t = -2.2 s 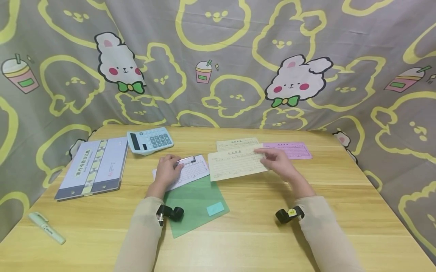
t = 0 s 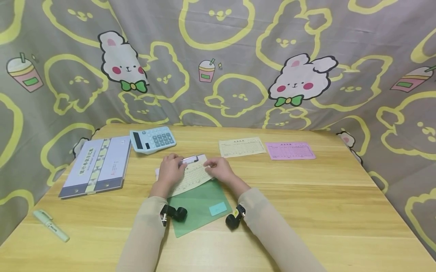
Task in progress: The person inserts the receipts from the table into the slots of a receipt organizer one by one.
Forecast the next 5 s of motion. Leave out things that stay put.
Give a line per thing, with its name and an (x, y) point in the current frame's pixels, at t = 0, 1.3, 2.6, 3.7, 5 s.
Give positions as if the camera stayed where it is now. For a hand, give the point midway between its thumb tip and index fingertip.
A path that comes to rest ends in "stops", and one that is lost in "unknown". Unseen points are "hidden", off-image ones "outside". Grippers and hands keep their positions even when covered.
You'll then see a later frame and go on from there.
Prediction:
right hand: (204, 168) (205, 165) (208, 168) (284, 137) (306, 150)

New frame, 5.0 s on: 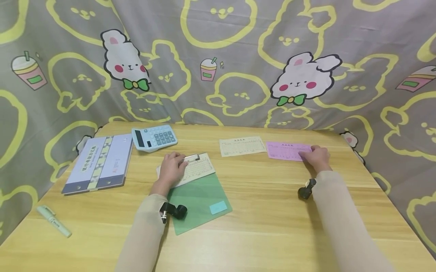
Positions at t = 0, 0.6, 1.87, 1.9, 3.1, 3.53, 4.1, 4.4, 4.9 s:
pink receipt: (290, 152) (291, 154) (294, 160) (294, 160) (247, 168) (224, 172) (202, 176) (197, 177) (192, 175)
right hand: (308, 150) (309, 154) (319, 162) (319, 162) (272, 166) (247, 165) (225, 169) (219, 170) (211, 171)

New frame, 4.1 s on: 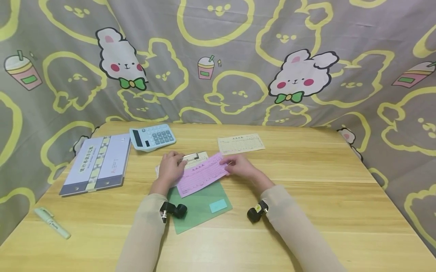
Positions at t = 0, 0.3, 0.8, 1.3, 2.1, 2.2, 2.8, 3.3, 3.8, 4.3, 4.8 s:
pink receipt: (201, 175) (196, 176) (191, 174) (190, 174) (188, 171) stops
right hand: (224, 167) (218, 168) (210, 169) (209, 170) (207, 167) (206, 167) (206, 166) (207, 166) (227, 153) (252, 133) (259, 136)

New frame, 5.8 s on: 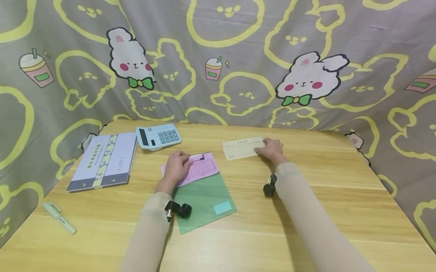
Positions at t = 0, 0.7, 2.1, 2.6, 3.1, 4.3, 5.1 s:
pale yellow receipt: (245, 148) (244, 154) (243, 155) (244, 157) (244, 157) (240, 157) (229, 159)
right hand: (261, 145) (260, 149) (260, 146) (261, 149) (261, 153) (262, 152) (252, 152)

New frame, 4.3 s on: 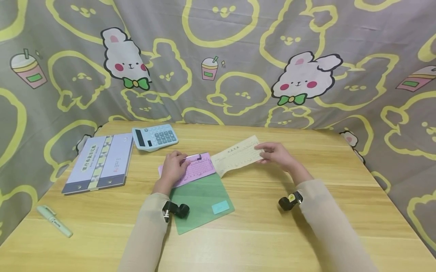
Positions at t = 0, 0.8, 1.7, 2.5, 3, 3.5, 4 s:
pale yellow receipt: (237, 156) (226, 159) (198, 176) (193, 176) (192, 175) (191, 172) (190, 169)
right hand: (259, 152) (249, 151) (220, 167) (212, 169) (212, 170) (210, 168) (209, 166)

